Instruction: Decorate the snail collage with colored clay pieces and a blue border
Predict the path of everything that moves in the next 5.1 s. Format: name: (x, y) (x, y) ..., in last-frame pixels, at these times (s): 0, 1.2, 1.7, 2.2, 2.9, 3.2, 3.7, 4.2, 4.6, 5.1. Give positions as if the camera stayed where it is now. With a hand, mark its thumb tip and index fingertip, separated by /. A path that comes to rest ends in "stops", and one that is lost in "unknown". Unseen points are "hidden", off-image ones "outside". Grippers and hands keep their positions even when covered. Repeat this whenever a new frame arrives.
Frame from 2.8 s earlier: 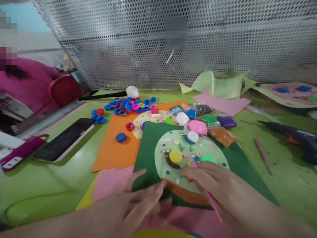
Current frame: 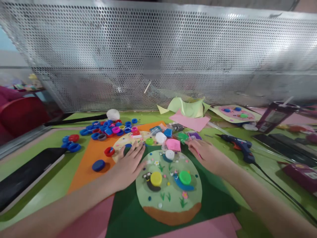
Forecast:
pink clay sculpting tool: (194, 149) (190, 149) (201, 163) (199, 166) (184, 190) (163, 220) (160, 218) (169, 212) (163, 217) (165, 216)
left hand: (146, 161)/(146, 147) (132, 164)/(131, 144) (123, 218)/(151, 215) (126, 222)/(147, 224) (125, 219)/(143, 198) (121, 212)/(138, 178) (140, 227)/(144, 165) (142, 219)/(146, 165) (138, 211)/(147, 162) (136, 209)/(148, 164)
right hand: (190, 148)/(186, 150) (193, 154)/(188, 160) (191, 165)/(195, 170) (188, 169)/(189, 169) (180, 199)/(169, 199) outside/(163, 237) outside/(158, 234) (160, 225)/(155, 222) (156, 234)/(147, 225) (156, 234)/(145, 219)

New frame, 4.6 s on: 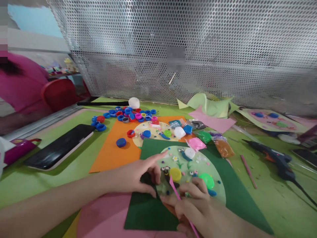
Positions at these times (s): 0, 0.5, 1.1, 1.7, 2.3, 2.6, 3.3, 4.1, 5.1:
pink clay sculpting tool: (183, 207) (187, 208) (180, 212) (189, 210) (188, 211) (181, 214) (186, 211) (181, 215) (187, 214)
left hand: (159, 195)/(170, 152) (156, 192)/(170, 154) (156, 195)/(173, 160) (156, 197)/(173, 162) (158, 201)/(173, 163) (157, 218)/(173, 161) (158, 217)/(174, 163) (156, 214)/(174, 164) (161, 199)/(175, 161)
right hand: (177, 221)/(167, 210) (177, 221)/(166, 204) (175, 229)/(163, 210) (179, 219)/(168, 204) (178, 227)/(167, 205) (172, 231)/(170, 221) (177, 224)/(168, 209) (174, 221)/(163, 207) (174, 223)/(169, 204)

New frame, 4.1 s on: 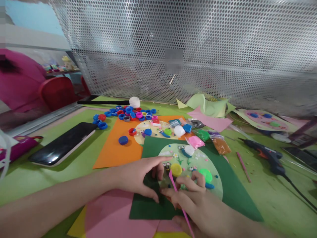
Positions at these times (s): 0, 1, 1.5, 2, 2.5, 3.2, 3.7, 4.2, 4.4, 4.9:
pink clay sculpting tool: (182, 205) (187, 204) (185, 205) (181, 205) (178, 206) (185, 198) (217, 183) (221, 153) (218, 160) (208, 151)
left hand: (159, 205)/(175, 160) (162, 192)/(176, 157) (163, 189)/(174, 152) (163, 182)/(174, 154) (163, 174)/(173, 154) (160, 178)/(172, 156) (148, 193)/(176, 180) (157, 175)/(163, 145) (157, 171)/(166, 152) (174, 135)/(178, 132)
right hand: (176, 211)/(165, 198) (176, 212)/(171, 196) (175, 213)/(171, 202) (175, 211)/(168, 199) (178, 208)/(169, 206) (176, 204)/(164, 190) (216, 189)/(196, 170) (219, 150)/(209, 148) (233, 159)/(212, 154) (216, 155)/(213, 155)

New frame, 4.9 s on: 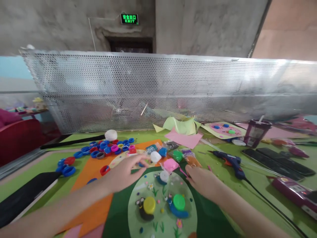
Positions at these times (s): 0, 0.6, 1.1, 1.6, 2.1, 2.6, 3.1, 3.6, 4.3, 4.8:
clear bag of blue clay: (162, 152) (163, 142) (170, 196) (150, 180) (160, 173) (162, 170) (166, 164) (165, 170) (165, 175) (174, 186)
left hand: (145, 166)/(151, 161) (167, 143)/(165, 139) (169, 209)/(167, 185) (152, 160)/(137, 171) (158, 168)/(149, 183) (160, 170)/(152, 186) (168, 181)/(154, 192) (167, 181)/(162, 197) (162, 187)/(143, 209) (156, 182)/(141, 198)
right hand: (191, 177)/(189, 177) (188, 170)/(189, 171) (174, 200)/(162, 179) (146, 176)/(159, 182) (160, 180)/(159, 187) (165, 177)/(170, 192) (178, 175)/(186, 190) (170, 176)/(176, 194) (176, 182)/(182, 201) (173, 189)/(169, 176)

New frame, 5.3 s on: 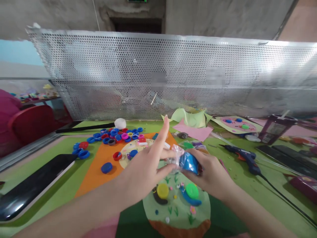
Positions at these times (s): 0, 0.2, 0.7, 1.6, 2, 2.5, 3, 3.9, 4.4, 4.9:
clear bag of blue clay: (187, 162) (185, 159) (188, 171) (184, 170) (191, 159) (188, 167) (190, 164) (184, 167) (191, 158) (196, 188)
small piece of blue clay: hidden hidden hidden hidden (164, 150) (158, 139) (151, 125) (168, 162) (166, 168) (165, 174)
left hand: (175, 163)/(161, 119) (175, 160)/(157, 114) (179, 183)/(171, 131) (172, 169)/(171, 122) (165, 144)/(170, 134) (175, 170)/(181, 131) (154, 131)/(148, 103) (173, 166)/(183, 144) (158, 134)/(164, 133) (181, 176)/(169, 187)
right hand: (182, 167)/(181, 158) (181, 164)/(179, 154) (193, 173)/(185, 167) (182, 170)/(175, 159) (192, 160)/(183, 153) (185, 169)/(179, 159) (186, 165)/(181, 158) (183, 170)/(177, 161) (188, 160)/(187, 160) (187, 163)/(188, 174)

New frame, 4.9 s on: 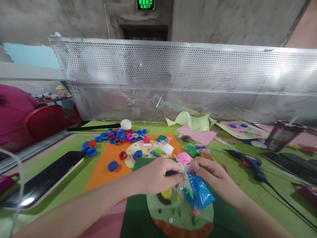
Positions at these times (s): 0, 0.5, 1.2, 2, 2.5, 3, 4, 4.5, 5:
clear bag of blue clay: (200, 188) (193, 196) (204, 186) (194, 155) (200, 164) (191, 175) (183, 165) (187, 166) (189, 169)
small piece of blue clay: (170, 173) (172, 175) (169, 167) (151, 167) (152, 157) (172, 166) (166, 167) (163, 157) (175, 165)
left hand: (185, 176)/(174, 185) (190, 180)/(177, 185) (186, 173)/(177, 181) (156, 160)/(154, 166) (157, 157)/(159, 158) (183, 171)/(182, 169) (175, 166)/(169, 173) (171, 162)/(170, 161) (178, 169)/(176, 136)
right hand: (191, 163)/(192, 175) (188, 170)/(189, 181) (199, 164)/(205, 174) (195, 144)/(192, 143) (192, 147)/(193, 153) (188, 161)/(188, 169) (193, 166)/(196, 178) (190, 173)/(182, 155) (188, 175)/(181, 159)

